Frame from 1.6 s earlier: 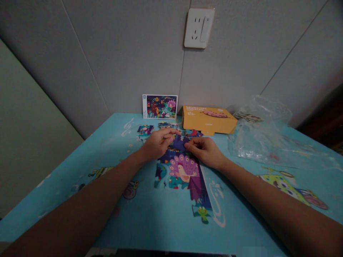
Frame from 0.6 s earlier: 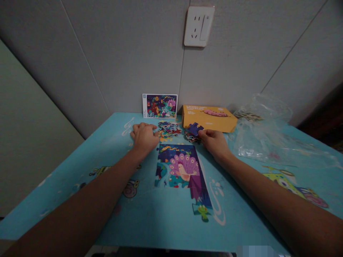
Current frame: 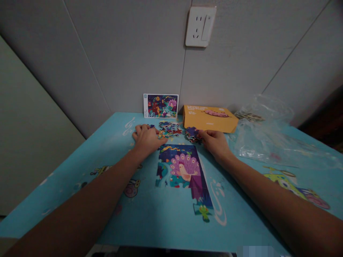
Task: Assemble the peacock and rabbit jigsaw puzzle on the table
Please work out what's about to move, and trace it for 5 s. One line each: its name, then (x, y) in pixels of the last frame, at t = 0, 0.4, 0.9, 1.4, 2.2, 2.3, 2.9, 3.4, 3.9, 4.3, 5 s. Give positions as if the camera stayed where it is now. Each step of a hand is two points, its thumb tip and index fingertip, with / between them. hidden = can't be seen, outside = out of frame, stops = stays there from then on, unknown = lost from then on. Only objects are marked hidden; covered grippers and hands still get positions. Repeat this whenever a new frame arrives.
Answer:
stack of colorful puzzle pieces: (170, 131) (170, 131) (170, 130) (171, 129) (168, 134) (169, 134) (181, 141) (181, 142) (181, 144) stops
left hand: (166, 140)/(158, 133) (164, 140)/(156, 133) (165, 136)/(162, 125) (163, 132)/(165, 130) (165, 135)/(169, 131) (164, 134)/(169, 131) (176, 139)/(183, 127) (181, 144)/(182, 138) (180, 145)/(178, 140) stops
right hand: (198, 130)/(199, 139) (197, 131)/(198, 140) (197, 131)/(198, 140) (196, 132)/(200, 142) (190, 136)/(193, 145) (190, 136)/(192, 145) (186, 139)/(192, 145) (188, 138)/(190, 144) (186, 140)/(194, 146) (188, 138)/(195, 144) (187, 141)/(195, 146)

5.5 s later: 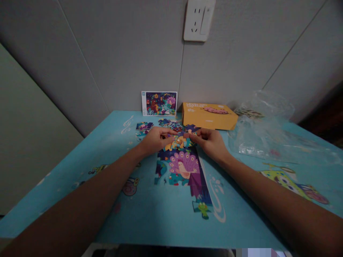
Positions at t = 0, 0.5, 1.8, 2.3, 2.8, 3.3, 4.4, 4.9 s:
stack of colorful puzzle pieces: (178, 141) (176, 142) (157, 126) (157, 129) (157, 129) (158, 130) hidden hidden
corner puzzle piece with yellow leaves: hidden hidden (181, 138) (180, 144) (180, 145) (185, 148) (181, 145) (182, 145)
left hand: (175, 139)/(177, 137) (174, 135)/(177, 133) (155, 121)/(154, 122) (151, 118)/(148, 120) (151, 119)/(149, 118) (153, 119)/(152, 119) (178, 142)/(182, 138) (180, 142)/(177, 146)
right hand: (188, 135)/(196, 142) (187, 137)/(194, 143) (186, 139)/(188, 144) (185, 143)/(184, 139) (184, 141)/(182, 139) (183, 141)/(184, 142) (185, 151)/(181, 132) (185, 145)/(183, 140)

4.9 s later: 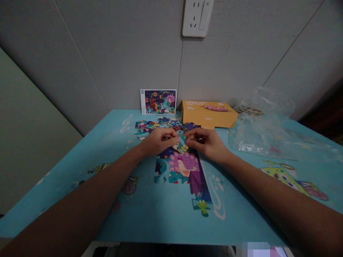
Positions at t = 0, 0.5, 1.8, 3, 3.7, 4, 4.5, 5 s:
corner puzzle piece with yellow leaves: (181, 143) (211, 227) (212, 234) (211, 232) (206, 225) (205, 219) (209, 218) (212, 216)
assembled peacock puzzle section: (183, 166) (183, 166) (183, 166) (184, 167) (183, 163) (184, 160) stops
left hand: (180, 140)/(177, 144) (183, 160)/(188, 155) (182, 168)/(192, 159) (176, 144)/(184, 146) (167, 134)/(174, 136) (167, 138)/(174, 139) stops
right hand: (185, 143)/(183, 138) (211, 231)/(207, 198) (207, 228)/(223, 217) (202, 201)/(210, 202) (192, 181)/(203, 184) (195, 177)/(204, 179) (195, 176)/(206, 177) (195, 175)/(206, 176)

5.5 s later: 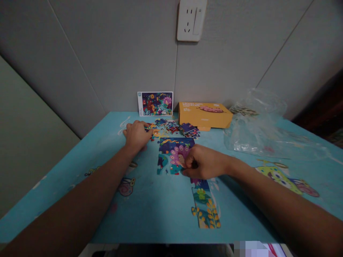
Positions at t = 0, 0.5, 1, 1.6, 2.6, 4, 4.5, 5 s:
teal puzzle piece with yellow plant and brown patch: hidden (156, 123) (180, 136) (178, 144) (179, 165) (188, 213) stops
left hand: (153, 129)/(148, 126) (161, 126)/(158, 118) (175, 132)/(176, 126) (175, 136)/(174, 142) (178, 151)/(175, 159) (179, 159)/(182, 160) (179, 159)/(182, 161) (182, 168)/(181, 172)
right hand: (187, 173)/(200, 173) (178, 152)/(184, 158) (183, 140)/(189, 146) (182, 145)/(190, 151) (178, 157)/(186, 161) (190, 218)/(193, 208) (192, 216)/(194, 201) (192, 213)/(198, 199)

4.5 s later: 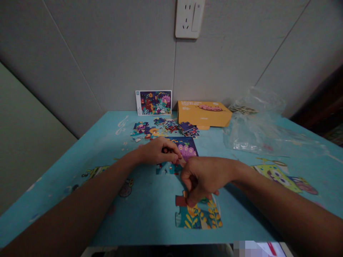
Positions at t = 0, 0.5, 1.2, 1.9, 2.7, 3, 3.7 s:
left hand: (178, 159)/(181, 160) (181, 168)/(180, 172) (181, 187)/(187, 194) (180, 184)/(183, 191) (183, 175)/(180, 183) (181, 182)/(184, 190) (187, 166)/(192, 163)
right hand: (192, 216)/(194, 201) (191, 213)/(197, 199) (193, 211)/(204, 197) (190, 215)/(205, 205) (183, 186)/(200, 187) (190, 196)/(201, 197) (202, 234)/(180, 195)

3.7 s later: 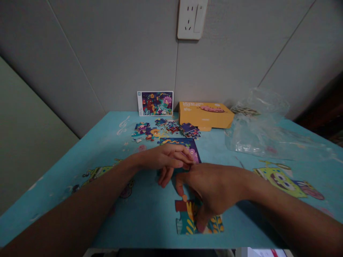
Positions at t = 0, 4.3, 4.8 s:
right hand: (202, 238)/(181, 197) (186, 135)/(191, 142) (184, 137)/(188, 144)

